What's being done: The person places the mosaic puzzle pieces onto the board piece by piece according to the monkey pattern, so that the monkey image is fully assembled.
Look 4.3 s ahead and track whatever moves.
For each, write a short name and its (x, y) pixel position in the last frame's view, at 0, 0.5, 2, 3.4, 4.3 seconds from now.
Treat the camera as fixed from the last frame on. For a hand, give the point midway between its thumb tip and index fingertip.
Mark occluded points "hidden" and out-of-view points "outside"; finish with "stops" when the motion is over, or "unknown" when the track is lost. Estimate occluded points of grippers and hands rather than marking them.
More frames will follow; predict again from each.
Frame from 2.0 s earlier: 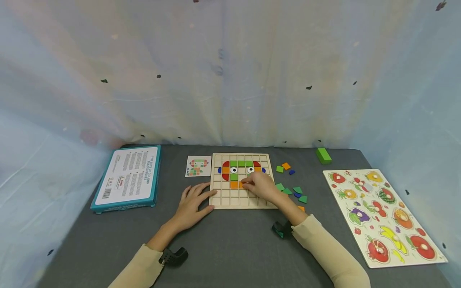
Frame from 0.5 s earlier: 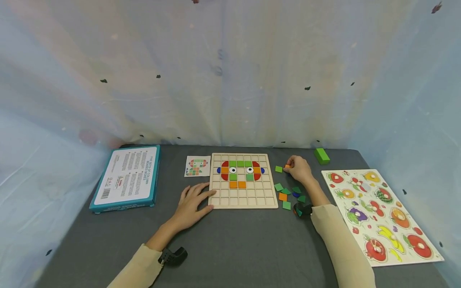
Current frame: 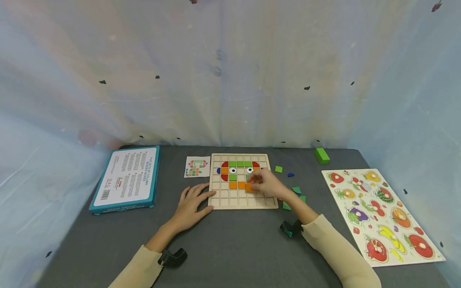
orange square tile: (300, 209) (300, 209) (297, 209) (242, 201) (243, 202)
right hand: (247, 184) (239, 193) (293, 210) (239, 202) (278, 188)

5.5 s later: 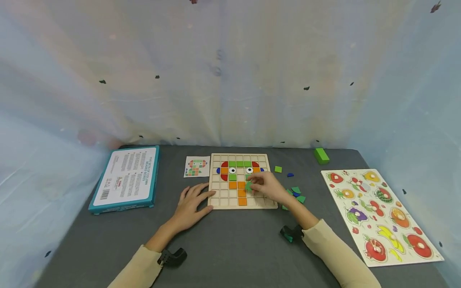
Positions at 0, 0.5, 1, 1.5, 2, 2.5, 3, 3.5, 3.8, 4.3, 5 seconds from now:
green square tile: (249, 186) (233, 191) stops
green square tile: (285, 207) (285, 207) (285, 207) (285, 207) (289, 214) (278, 220) (243, 205) (233, 202) stops
right hand: (246, 184) (228, 189) (229, 194) (271, 199) (284, 211) (273, 223) (237, 207) (230, 202) (230, 205) (232, 212) (290, 187)

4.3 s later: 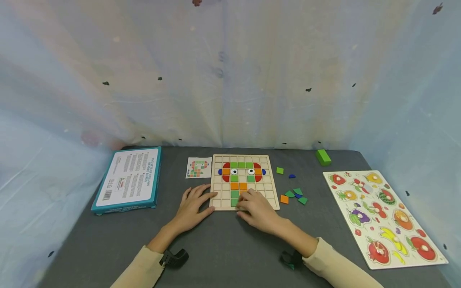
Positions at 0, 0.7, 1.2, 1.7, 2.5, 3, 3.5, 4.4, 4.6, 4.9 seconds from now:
lime green square tile: (279, 170) (279, 170) (279, 170) (280, 171) (225, 193) stops
green quarter-circle tile: (303, 201) (303, 201) (303, 201) (303, 201) (303, 201) (303, 201) (300, 200) (294, 197) (278, 196) (256, 193)
right hand: (233, 212) (292, 188) (284, 176) (277, 171) (221, 192) (223, 193) (281, 193) (288, 199) (274, 195) (253, 192)

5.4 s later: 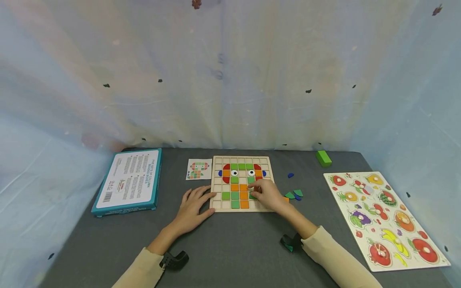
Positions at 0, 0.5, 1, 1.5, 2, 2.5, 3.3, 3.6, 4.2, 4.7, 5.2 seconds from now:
green quarter-circle tile: (299, 193) (299, 193) (299, 193) (299, 193) (275, 181) (229, 185) (225, 189) stops
right hand: (246, 193) (248, 197) (287, 190) (296, 194) (270, 182) (225, 182) (221, 188) (222, 187) (222, 188) (241, 190) (282, 202)

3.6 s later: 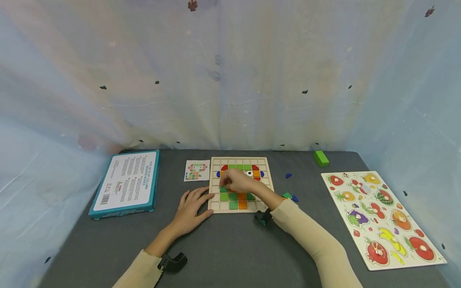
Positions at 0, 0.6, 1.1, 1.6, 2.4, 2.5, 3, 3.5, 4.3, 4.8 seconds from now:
orange square tile: (283, 200) (283, 200) (283, 200) (283, 200) (279, 202) (273, 195) (224, 204) stops
right hand: (220, 188) (220, 189) (239, 191) (280, 202) (273, 202) (265, 198) (220, 201) (218, 205) (221, 207) (271, 192)

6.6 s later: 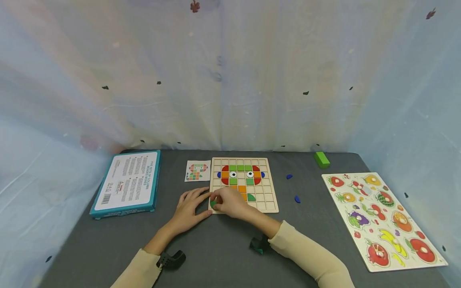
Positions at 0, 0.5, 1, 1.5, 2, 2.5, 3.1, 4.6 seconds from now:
blue semicircle tile: (297, 199) (297, 199) (297, 199) (297, 199) (296, 198) (282, 192) (217, 196) (214, 197)
right hand: (209, 205) (209, 211) (211, 217) (274, 191) (294, 201) (278, 193) (214, 193) (239, 185)

